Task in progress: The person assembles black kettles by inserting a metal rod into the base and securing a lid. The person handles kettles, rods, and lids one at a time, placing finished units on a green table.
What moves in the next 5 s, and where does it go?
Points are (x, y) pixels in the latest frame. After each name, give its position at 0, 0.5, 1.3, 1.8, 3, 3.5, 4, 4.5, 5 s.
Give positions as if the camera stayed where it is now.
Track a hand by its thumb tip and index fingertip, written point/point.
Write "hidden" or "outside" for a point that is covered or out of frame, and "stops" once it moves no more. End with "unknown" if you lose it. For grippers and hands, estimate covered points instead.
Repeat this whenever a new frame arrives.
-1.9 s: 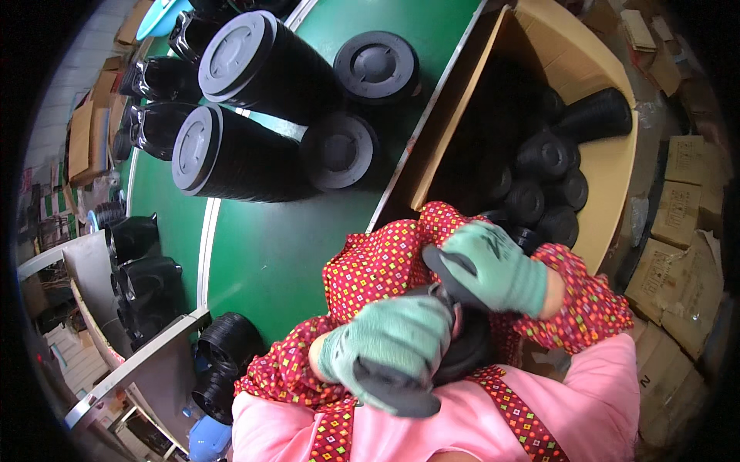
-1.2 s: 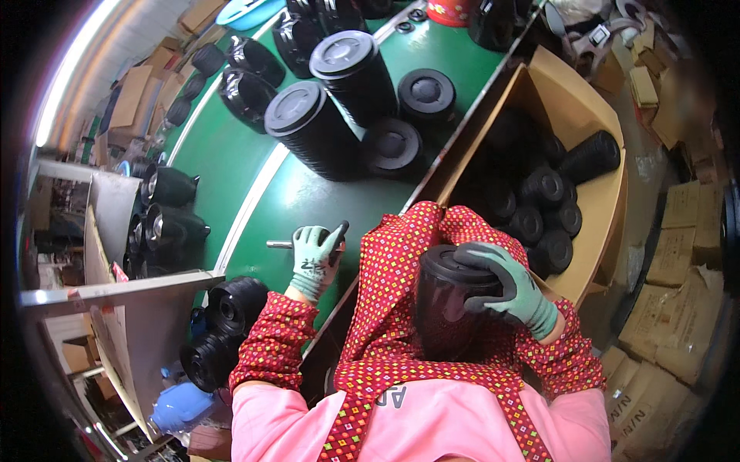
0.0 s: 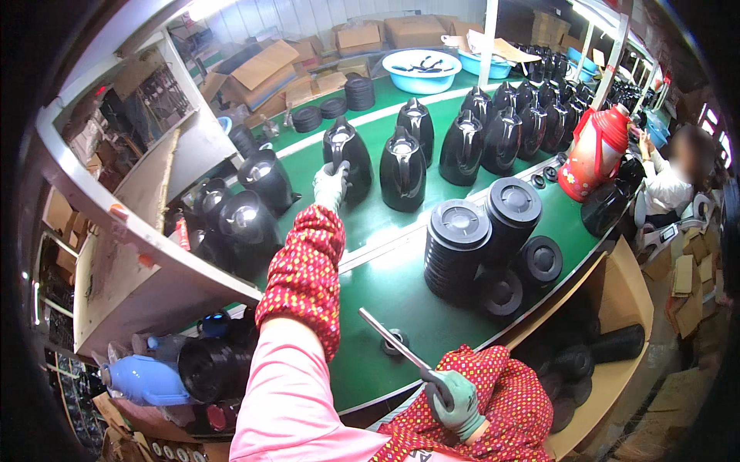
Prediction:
black kettle: (348, 159) (367, 161) stops
metal T-handle wrench: (397, 343) (401, 342) (411, 372) stops
black kettle: (267, 180) (275, 171) (405, 330) (452, 388) (428, 396) (453, 422) (447, 413) (457, 425) (479, 433)
round black base lid: (501, 292) (501, 292) (501, 292) (501, 292) (494, 406) (529, 452) (516, 436) (518, 452) (531, 460)
left hand: (347, 162)/(346, 166) (303, 168)/(274, 166) (373, 374)/(378, 356) (386, 390)/(382, 330) (428, 401)/(433, 373) (432, 416)/(441, 393) (415, 396)/(425, 373) (435, 399)/(445, 386) (434, 399)/(443, 378)
right hand: (426, 389)/(427, 372) (435, 390)/(433, 376) (434, 327)/(428, 289) (510, 404)/(489, 378) (464, 437)/(502, 361) outside/(532, 409) outside/(546, 390) outside/(550, 398) outside/(557, 423)

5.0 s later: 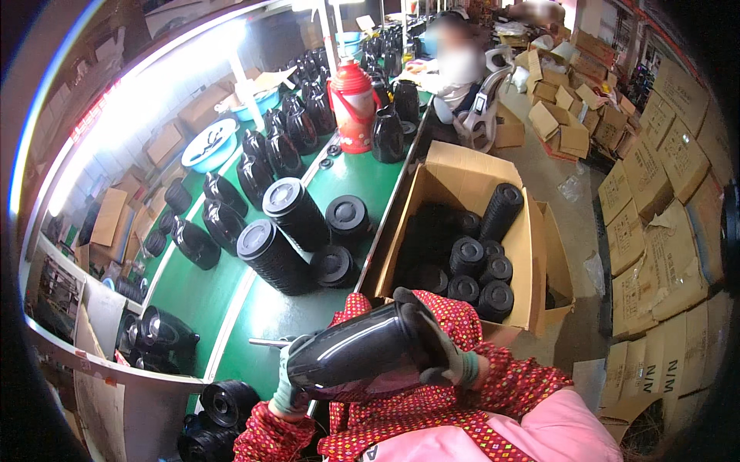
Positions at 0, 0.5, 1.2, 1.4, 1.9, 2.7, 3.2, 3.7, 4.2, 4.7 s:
metal T-handle wrench: (280, 343) (280, 343) (280, 343) (280, 343) (280, 343) (280, 343) (280, 343) (292, 341) (346, 261) (368, 244)
black kettle: (364, 352) (361, 340) (393, 364) (381, 379) (372, 367) (373, 367) (428, 338) (400, 371) (381, 329) (373, 326)
round black base lid: (425, 341) (431, 350) (440, 364) (443, 368) hidden hidden (423, 288) (387, 338) (371, 301) (369, 303)
left hand: (324, 356)/(321, 339) (353, 314)/(351, 296) (392, 346)/(389, 325) (384, 374)/(379, 350) (353, 362)/(334, 356) (372, 401)/(367, 372) (402, 427)/(393, 402) (272, 359)/(273, 333) (344, 338)/(345, 297) (452, 328)/(444, 314)
right hand: (423, 377)/(406, 300) (395, 385)/(378, 318) (434, 431)/(395, 409) (437, 421)/(424, 365) (408, 359)/(413, 308) (392, 381)/(371, 364) (454, 285)/(439, 275) (406, 352)/(401, 339) (368, 300)/(351, 283) (369, 300)/(362, 316)

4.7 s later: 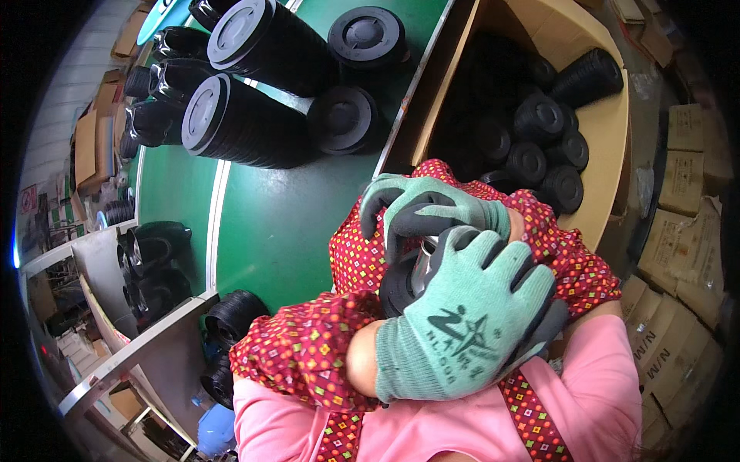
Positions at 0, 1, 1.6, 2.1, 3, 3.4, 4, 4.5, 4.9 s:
metal T-handle wrench: (425, 256) hidden (442, 236) (439, 237) (459, 244) (422, 254) (441, 257) (447, 226) (287, 246)
black kettle: (407, 289) hidden (446, 291) (432, 291) (459, 311) (413, 259) (414, 255) (436, 292) (449, 316)
round black base lid: (405, 283) hidden (447, 300) (431, 287) (462, 301) (444, 288) (418, 269) (433, 267) (444, 265)
left hand: (534, 324)/(530, 289) (469, 354)/(488, 243) (426, 279)/(420, 232) (416, 234)/(430, 207) (436, 288)/(443, 261) (534, 276)/(545, 222) (546, 331)/(565, 305) (505, 296)/(539, 247) (313, 217)/(305, 193)
right hand: (404, 233)/(389, 246) (440, 265)/(426, 227) (452, 296)/(463, 231) (445, 281)/(462, 214) (369, 203)/(337, 210) (362, 268)/(390, 258) (412, 254)/(385, 241) (408, 196)/(390, 173) (471, 337)/(455, 250)

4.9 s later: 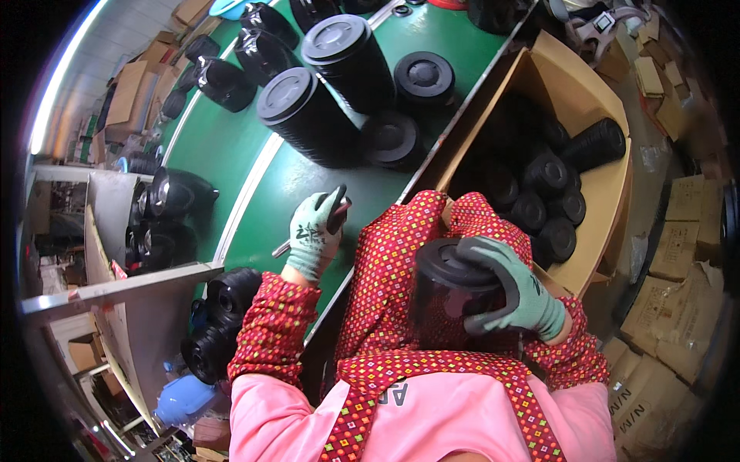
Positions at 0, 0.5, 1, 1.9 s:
black kettle: (457, 298) (438, 221) (231, 135) (241, 107)
round black base lid: (454, 263) (476, 149) (268, 158) hidden
left hand: (343, 212)/(343, 189) (377, 332)/(361, 264) (239, 163)/(243, 159) (197, 191)/(174, 189)
right hand: (468, 331)/(466, 252) (513, 181)/(488, 166) (350, 258)/(342, 234) (350, 246)/(342, 230)

